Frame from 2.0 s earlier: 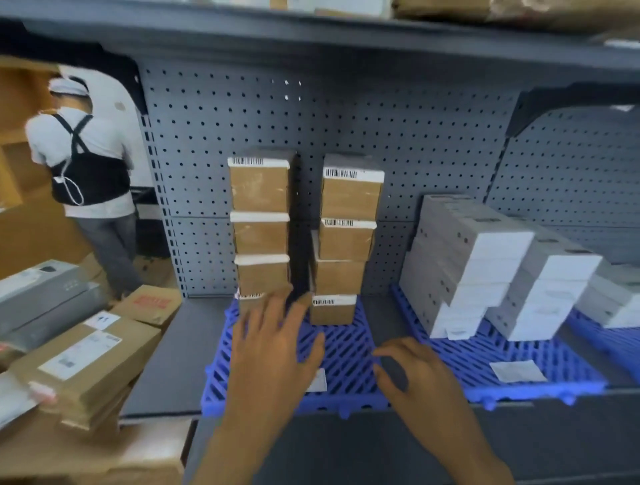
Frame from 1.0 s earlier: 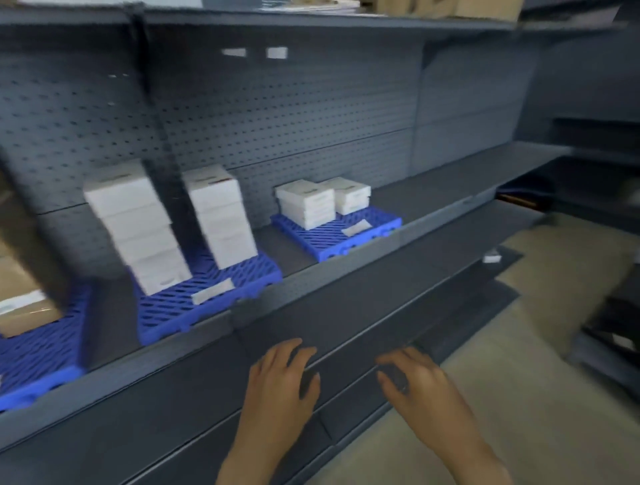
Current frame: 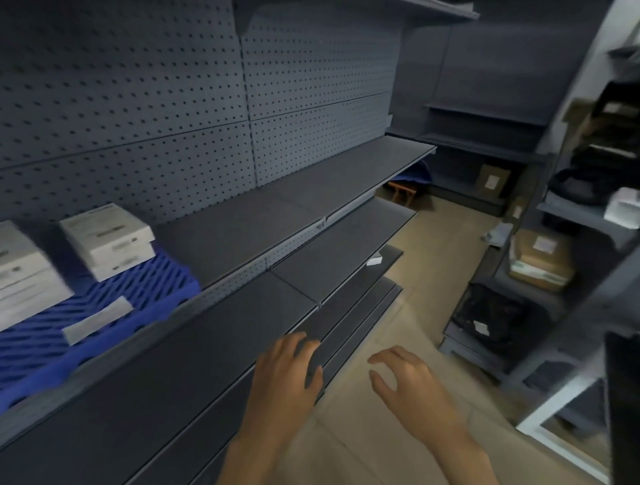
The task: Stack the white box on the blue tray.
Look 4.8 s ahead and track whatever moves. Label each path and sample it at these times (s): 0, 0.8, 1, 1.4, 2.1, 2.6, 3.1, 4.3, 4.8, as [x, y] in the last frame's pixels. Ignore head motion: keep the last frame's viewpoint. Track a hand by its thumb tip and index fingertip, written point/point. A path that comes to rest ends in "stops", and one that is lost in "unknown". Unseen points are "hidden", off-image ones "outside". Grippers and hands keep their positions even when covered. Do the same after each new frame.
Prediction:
white box with barcode label: [374, 259] [374, 259] [374, 259] [374, 259] [374, 259] [374, 259] [372, 252] [385, 266] [412, 250]
left hand: [320, 364]/[318, 339] [453, 284]/[448, 271] [448, 275]/[444, 263] [430, 256]/[425, 248] [405, 265]/[399, 263] [370, 289]/[364, 286] [361, 287]/[353, 284] [364, 287]/[357, 283] [396, 273]/[388, 267]
right hand: [371, 372]/[367, 363] [494, 275]/[485, 275] [489, 263]/[480, 263] [463, 241]/[457, 242] [425, 253]/[421, 254] [392, 278]/[390, 276] [368, 266]/[369, 256] [387, 275]/[387, 268] [417, 255]/[414, 250]

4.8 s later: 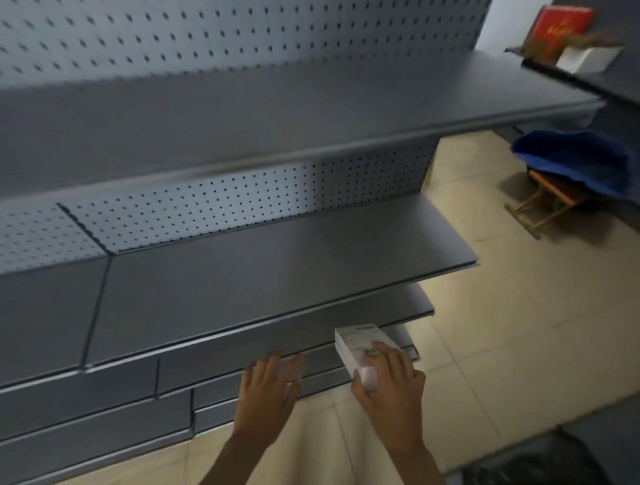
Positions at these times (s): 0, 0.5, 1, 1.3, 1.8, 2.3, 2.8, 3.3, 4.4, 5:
white box with barcode label: [367, 353] [309, 406] hidden hidden hidden hidden hidden hidden hidden hidden
left hand: [294, 383]/[297, 357] [186, 424]/[188, 383] unknown
right hand: [357, 377]/[368, 359] [305, 458]/[321, 411] unknown

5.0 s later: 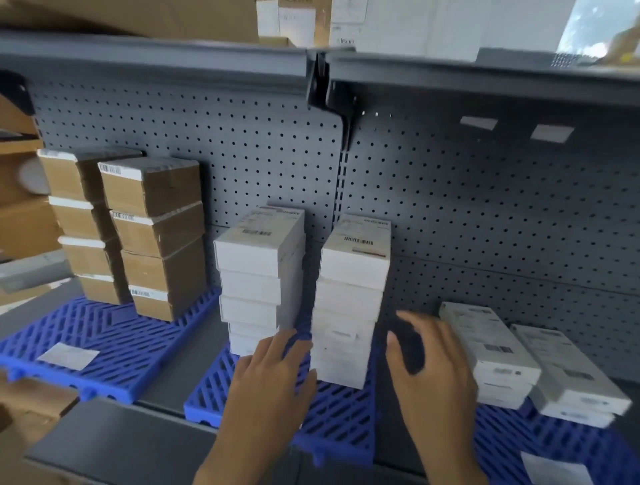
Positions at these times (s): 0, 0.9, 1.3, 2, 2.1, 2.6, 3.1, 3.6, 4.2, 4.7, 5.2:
stack of white boxes with hang tab: [260, 282] [264, 282] [269, 286] [261, 290] [261, 290] [256, 287] [257, 288] [257, 288] [257, 288] [250, 289] [249, 290]
left hand: [315, 379]/[312, 351] [242, 337]/[238, 320] [244, 336]/[241, 334] [238, 345]/[240, 337] [237, 344]/[239, 336] [231, 338]/[235, 308] [229, 322]/[230, 313] [232, 322]/[230, 317] [229, 326]/[226, 315] [223, 309]/[218, 282] [225, 302]/[223, 286]
right hand: [389, 337]/[398, 315] [254, 347]/[274, 325] [270, 344]/[267, 346] [264, 351]/[257, 351] [265, 350]/[257, 348] [258, 348]/[276, 321] [266, 337]/[281, 323] [268, 333]/[281, 324] [273, 337]/[277, 327] [267, 314]/[288, 292] [269, 311]/[284, 292]

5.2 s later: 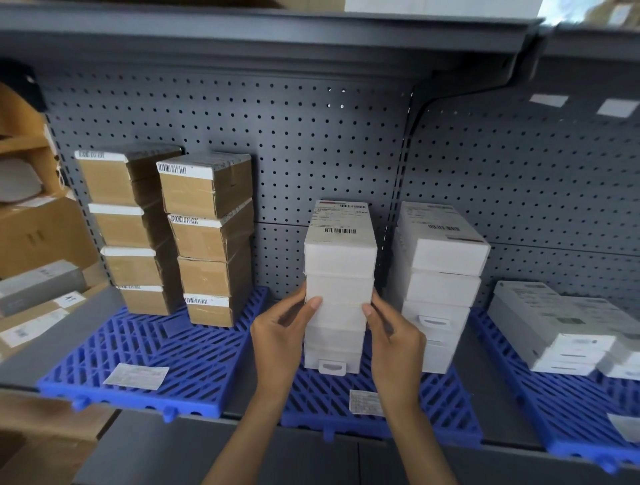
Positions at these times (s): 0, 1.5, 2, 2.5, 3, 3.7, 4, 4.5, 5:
stack of white boxes: [431, 313] [431, 313] [431, 313] [431, 313] [431, 313] [431, 313] [420, 315] [422, 324] [425, 324]
left hand: [316, 302]/[306, 286] [313, 279]/[307, 258] [317, 304]/[313, 288] [316, 305]/[309, 288] [318, 359]/[305, 331] [438, 364]/[386, 317] [413, 350]/[396, 339] [415, 356]/[397, 357] [412, 355]/[394, 357]
right hand: [368, 307]/[373, 287] [370, 289]/[378, 270] [366, 308]/[370, 289] [367, 311]/[369, 294] [368, 358]/[374, 339] [451, 351]/[450, 333] [447, 350]/[441, 337] [446, 365]/[445, 349] [445, 367]/[447, 349]

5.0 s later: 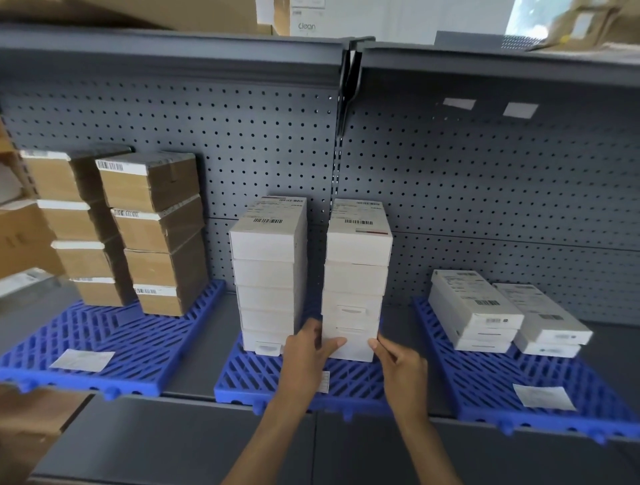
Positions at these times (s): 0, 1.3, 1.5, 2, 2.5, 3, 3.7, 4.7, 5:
left hand: [341, 336]/[325, 338] [336, 314]/[329, 300] [335, 314]/[328, 299] [333, 292]/[328, 276] [334, 293]/[328, 281] [336, 268]/[320, 246] [331, 266]/[327, 254] [357, 298]/[337, 270] [341, 281]/[332, 262]
right hand: [370, 346]/[375, 330] [377, 319]/[381, 308] [376, 320]/[380, 308] [383, 295]/[388, 281] [383, 297]/[387, 285] [381, 274]/[392, 253] [383, 270]/[388, 257] [379, 313]/[386, 287] [391, 299]/[398, 275]

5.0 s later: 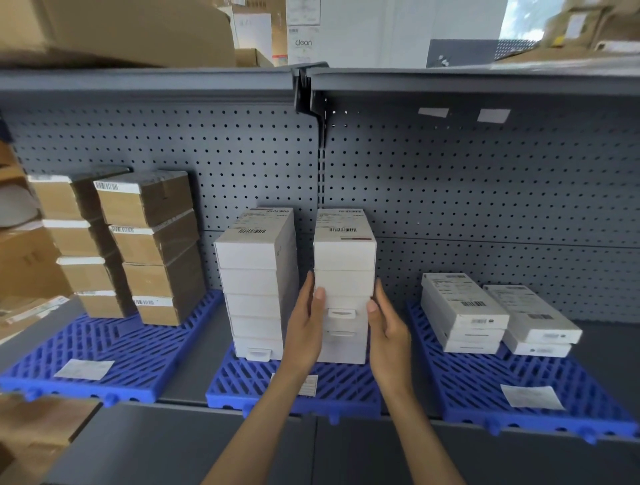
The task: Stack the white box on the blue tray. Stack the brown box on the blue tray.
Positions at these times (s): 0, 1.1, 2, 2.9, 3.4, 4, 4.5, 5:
stack of brown cardboard boxes: [153, 248] [153, 248] [153, 248] [153, 248] [151, 245] [139, 256] [126, 259] [125, 260]
left hand: [323, 287]/[316, 269] [319, 290]/[316, 272] [260, 379]/[259, 373] [136, 306]/[132, 292] [150, 292]/[152, 288] [130, 306]/[139, 296] [119, 310]/[132, 299] [115, 309]/[132, 299]
right hand: [371, 302]/[379, 279] [370, 305]/[375, 286] [336, 371]/[341, 353] [156, 314]/[181, 299] [164, 292]/[168, 298] [152, 311]/[160, 307] [138, 313]/[150, 299] [145, 316]/[147, 295]

